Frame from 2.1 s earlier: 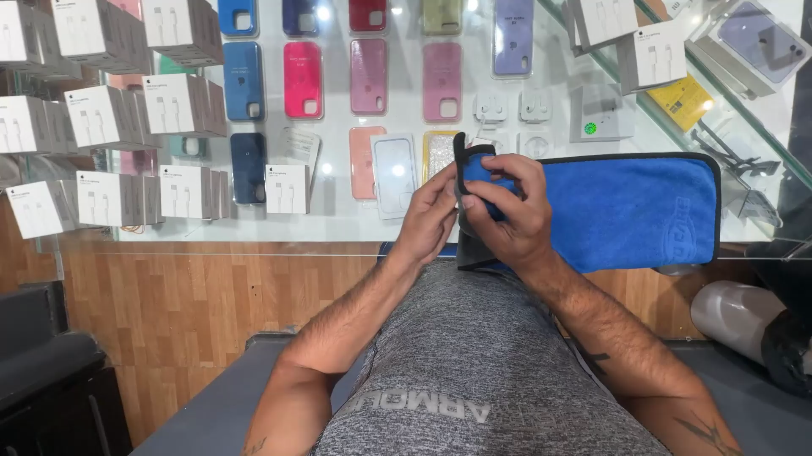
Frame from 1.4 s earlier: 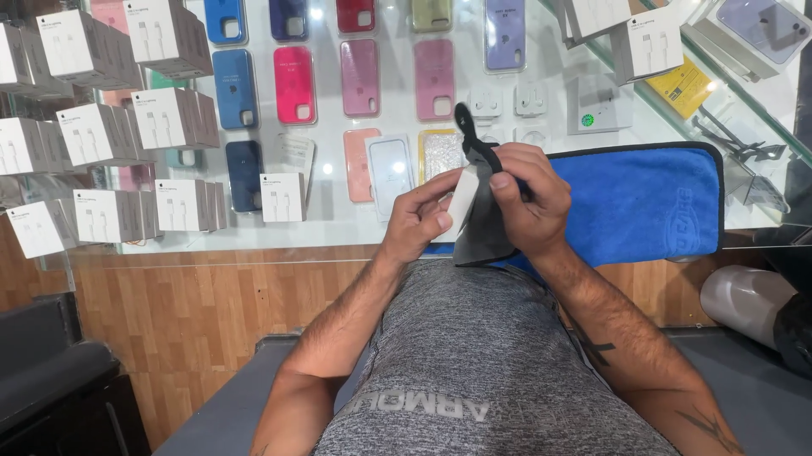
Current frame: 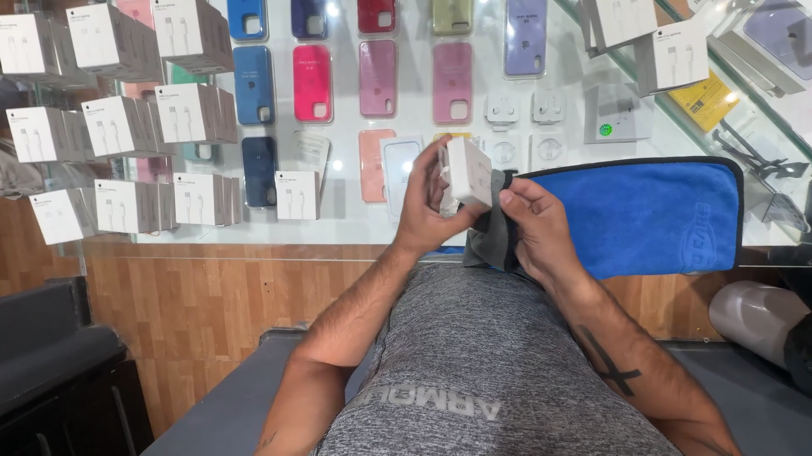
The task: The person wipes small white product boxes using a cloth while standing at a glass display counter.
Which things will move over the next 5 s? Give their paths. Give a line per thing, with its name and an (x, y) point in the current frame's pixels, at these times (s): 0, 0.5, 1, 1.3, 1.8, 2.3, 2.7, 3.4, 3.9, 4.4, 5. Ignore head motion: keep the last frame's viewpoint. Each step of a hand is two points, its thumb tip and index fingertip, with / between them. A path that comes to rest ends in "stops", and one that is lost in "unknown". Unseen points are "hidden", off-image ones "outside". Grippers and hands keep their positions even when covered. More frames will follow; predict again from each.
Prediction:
blue and grey cloth: (615, 218) (602, 225) (563, 230) (569, 225) (566, 226) (548, 229) (551, 231) (605, 217) (602, 223) (595, 222) (603, 221)
small white cable box: (468, 174) (461, 177) (396, 204) (395, 197) (293, 203) (157, 215) (185, 201) stops
small white cable box: (679, 54) (679, 54) (679, 54) (679, 54) (679, 54) (679, 54) (679, 54) (679, 54) (697, 54) (660, 101) (417, 175)
left hand: (485, 206)/(444, 140) (438, 198)/(411, 168) (397, 212)/(373, 184) (411, 217)/(376, 177) (318, 222)/(265, 201) (189, 231)/(117, 227) (211, 215)/(153, 208) (371, 201)/(337, 180) (500, 245)/(497, 208) (479, 200)/(486, 179) (381, 165)/(410, 131)
right hand: (506, 194)/(502, 184) (491, 198)/(508, 179) (440, 236)/(436, 214) (438, 225)/(433, 202) (452, 220)/(447, 204) (462, 215)/(459, 194) (461, 216)/(458, 195) (486, 190)/(490, 168) (656, 85)/(729, 44) (622, 141)/(692, 110) (477, 203)/(488, 187)

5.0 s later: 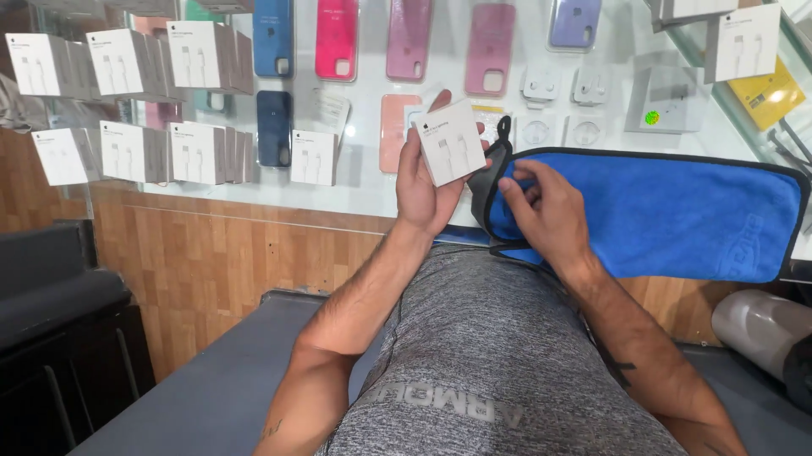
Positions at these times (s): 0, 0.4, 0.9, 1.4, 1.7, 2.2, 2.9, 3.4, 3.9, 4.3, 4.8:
small white cable box: (450, 143) (448, 153) (478, 155) (469, 171) (478, 192) (492, 171) (484, 198) (490, 173) (476, 154) (472, 141) (494, 186)
left hand: (409, 129)/(443, 95) (411, 143)/(451, 108) (442, 137)/(487, 110) (454, 138)/(506, 132) (425, 145)/(512, 138) (429, 141)/(512, 129) (456, 164)/(514, 165) (458, 150)/(514, 156) (439, 151)/(467, 101) (441, 149)/(448, 86) (458, 154)/(512, 148)
right hand: (505, 181)/(518, 164) (536, 138)/(533, 134) (549, 134)/(543, 156) (477, 189)/(464, 158) (476, 183)/(465, 159) (554, 140)/(544, 127) (483, 187)/(480, 170) (536, 158)/(521, 139) (549, 168)/(534, 157) (521, 162)/(506, 157) (534, 136)/(535, 110)

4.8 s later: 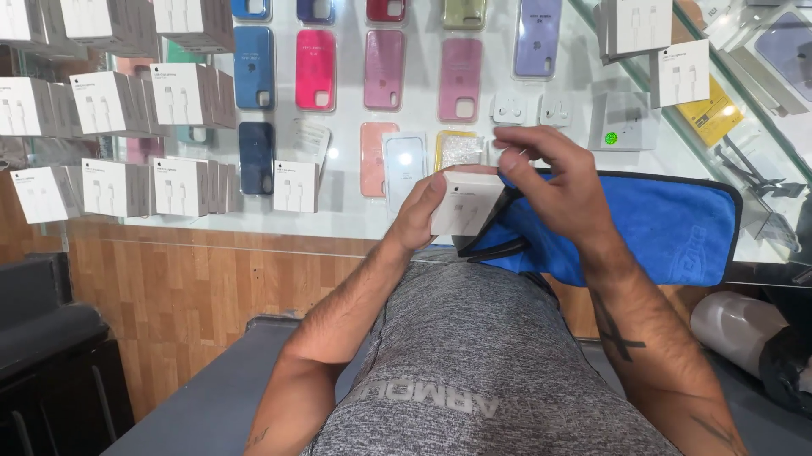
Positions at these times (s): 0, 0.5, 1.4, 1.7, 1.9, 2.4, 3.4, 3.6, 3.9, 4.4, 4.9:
blue and grey cloth: (622, 225) (622, 225) (622, 225) (622, 225) (622, 225) (622, 225) (590, 222) (613, 224) (603, 222) (606, 221) (587, 229)
small white cable box: (467, 204) (465, 203) (453, 179) (392, 193) (295, 188) (289, 183) stops
small white cable box: (683, 72) (683, 72) (683, 72) hidden hidden hidden (630, 125) (500, 161) (432, 171) (427, 178) (462, 165)
left hand: (432, 175)/(482, 167) (433, 178)/(485, 181) (442, 174)/(434, 155) (416, 211)/(365, 170) (323, 202)/(262, 178) (310, 195)/(255, 176) (485, 195)/(500, 178) (468, 175)/(472, 130) (396, 164)/(425, 132) (391, 169)/(430, 138) (417, 147)/(484, 141)
right hand: (498, 157)/(497, 134) (487, 165)/(481, 162) (473, 167)/(480, 138) (420, 187)/(428, 153) (435, 189)/(436, 165) (486, 186)/(481, 177) (607, 160)/(673, 134) (500, 203)/(543, 161) (494, 187)/(505, 195) (560, 170)/(552, 151) (442, 250)/(451, 243)

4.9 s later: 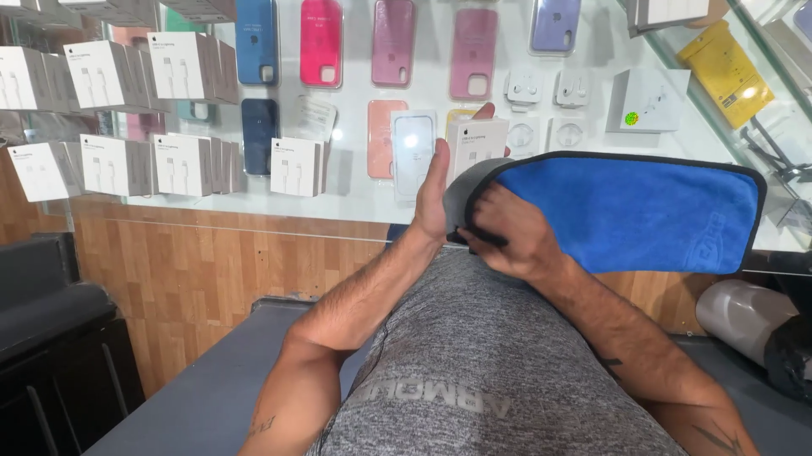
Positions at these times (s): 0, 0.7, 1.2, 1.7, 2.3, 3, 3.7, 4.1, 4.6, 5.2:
blue and grey cloth: (609, 213) (613, 212) (622, 214) (625, 212) (621, 210) (626, 214) (610, 216) (595, 208) stops
small white cable box: (477, 144) (484, 151) (475, 181) (478, 186) (478, 160) (481, 149) (451, 146) (284, 164) stops
left hand: (430, 125)/(502, 118) (449, 145)/(512, 142) (449, 176)/(506, 147) (451, 171)/(511, 177) (460, 155)/(478, 140) (485, 161)/(448, 103) (487, 170)/(421, 91) (317, 168)/(246, 144) (322, 169)/(249, 137) (331, 171)/(229, 147)
right hand: (455, 233)/(464, 226) (468, 224)/(477, 209) (509, 177)/(516, 168) (534, 176)/(541, 166) (534, 172)/(536, 171) (521, 181)/(528, 172) (519, 173)/(526, 163) (498, 190)/(500, 166) (497, 186)/(497, 163) (494, 185)/(493, 167)

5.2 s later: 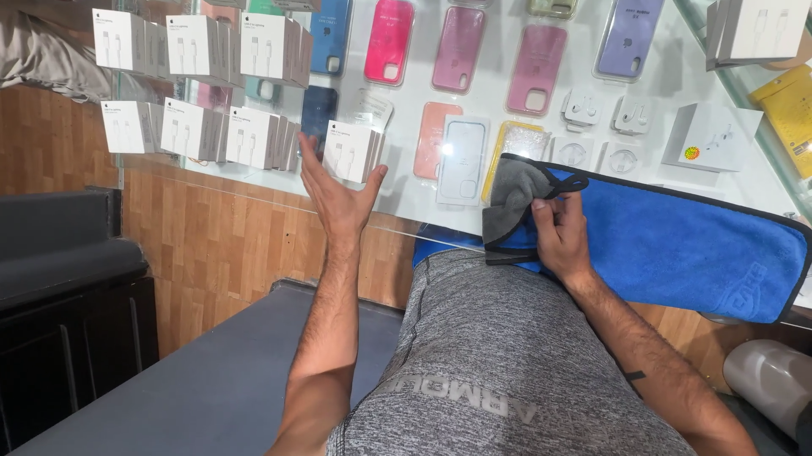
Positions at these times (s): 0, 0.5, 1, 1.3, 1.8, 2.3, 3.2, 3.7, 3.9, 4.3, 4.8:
blue and grey cloth: (644, 241) (639, 239) (636, 242) (639, 244) (666, 246) (650, 242) (655, 241) (653, 238) (645, 239) stops
small white cable box: (346, 151) (323, 150) stops
small white cable box: (765, 28) (765, 28) (765, 28) (781, 23) (533, 145) (462, 151) (479, 190) (490, 212) (512, 185) (533, 159) (527, 148)
left hand: (385, 165)/(298, 129) (355, 165)/(278, 144) (398, 198)/(344, 184) (528, 206)/(525, 183) (528, 170)/(526, 125) (440, 164)/(462, 134) (493, 207)/(505, 180) (488, 213)/(508, 183) (491, 197)/(508, 155) (509, 168)/(524, 140) (507, 170)/(501, 148)
right hand: (542, 201)/(543, 184) (542, 201)/(545, 186) (693, 124)/(753, 114) (731, 58)/outside (525, 192)/(582, 137) (520, 172)/(524, 183) (507, 194)/(511, 180) (529, 186)/(530, 186) (553, 186)/(555, 188) (557, 169)/(579, 135) (541, 170)/(554, 141)

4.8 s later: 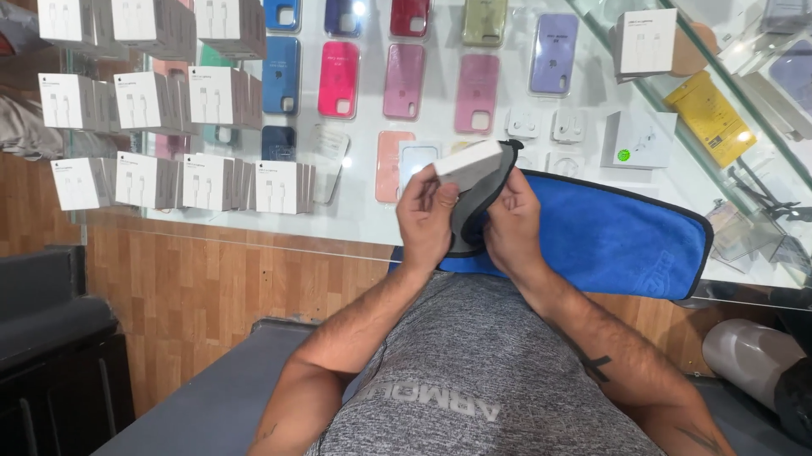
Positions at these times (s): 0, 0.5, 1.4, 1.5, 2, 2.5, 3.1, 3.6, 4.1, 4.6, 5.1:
blue and grey cloth: (577, 231) (590, 238) (589, 232) (594, 230) (595, 232) (578, 234) (567, 234) (582, 233) stops
small white cable box: (467, 162) (441, 151) (429, 154) stops
small white cable box: (647, 41) (647, 41) (647, 41) (647, 41) (647, 41) (647, 41) (647, 41) (647, 41) (647, 41) (574, 90) (481, 177)
left hand: (450, 185)/(444, 165) (428, 155)/(419, 142) (355, 144)/(361, 132) (325, 143)/(339, 133) (363, 163)/(363, 143) (387, 251)/(377, 225) (324, 277)/(325, 274) (340, 219)/(339, 212) (339, 268)/(347, 279) (454, 191)/(452, 164) (465, 191)/(479, 156)
right hand: (481, 181)/(491, 154) (534, 178)/(534, 170) (609, 174)/(603, 173) (614, 176)/(610, 172) (634, 167)/(628, 162) (617, 162)/(610, 156) (606, 161)/(600, 157) (619, 172)/(609, 168) (629, 83)/(686, 52) (557, 140)/(623, 82) (593, 184)/(640, 159)

